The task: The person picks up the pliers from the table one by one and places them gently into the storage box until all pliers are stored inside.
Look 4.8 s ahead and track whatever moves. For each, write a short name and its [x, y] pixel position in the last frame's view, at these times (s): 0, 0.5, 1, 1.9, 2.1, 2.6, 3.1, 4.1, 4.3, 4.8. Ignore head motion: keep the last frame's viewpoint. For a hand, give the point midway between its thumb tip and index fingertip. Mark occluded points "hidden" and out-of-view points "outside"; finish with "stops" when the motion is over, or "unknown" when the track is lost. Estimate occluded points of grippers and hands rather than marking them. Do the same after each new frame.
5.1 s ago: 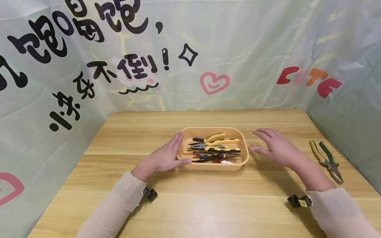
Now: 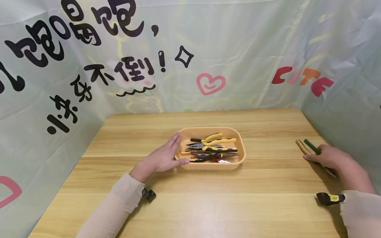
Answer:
green and yellow handled pliers: [316, 154] [309, 152] [305, 149] [301, 147] [300, 145] [298, 142] [295, 139] [288, 136] [286, 137] [282, 136]
right hand: [317, 153] [316, 157] [315, 158] [311, 156] [310, 155] [306, 149] [303, 146] [294, 144] [292, 144] [288, 143]

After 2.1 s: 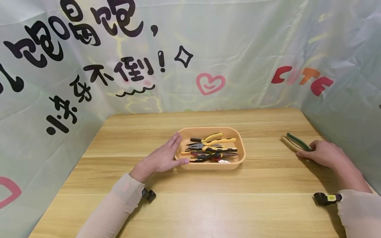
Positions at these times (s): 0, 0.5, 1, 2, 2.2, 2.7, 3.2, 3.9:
green and yellow handled pliers: [300, 145] [298, 141] [295, 139] [288, 136] [286, 136] [282, 136] [279, 135] [272, 132]
right hand: [310, 154] [306, 148] [302, 145] [294, 143] [292, 143] [288, 143] [286, 143] [279, 138]

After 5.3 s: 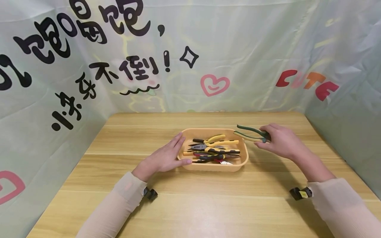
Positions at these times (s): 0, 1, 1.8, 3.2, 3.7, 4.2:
green and yellow handled pliers: [254, 134] [237, 136] [227, 137] [214, 139] [209, 139] [209, 137]
right hand: [262, 138] [245, 139] [235, 140] [222, 141] [216, 140] [216, 138]

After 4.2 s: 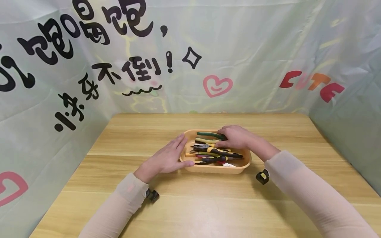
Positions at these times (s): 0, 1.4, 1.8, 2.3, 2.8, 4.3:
green and yellow handled pliers: [212, 138] [209, 139] [209, 139] [206, 139] [204, 140] [209, 140]

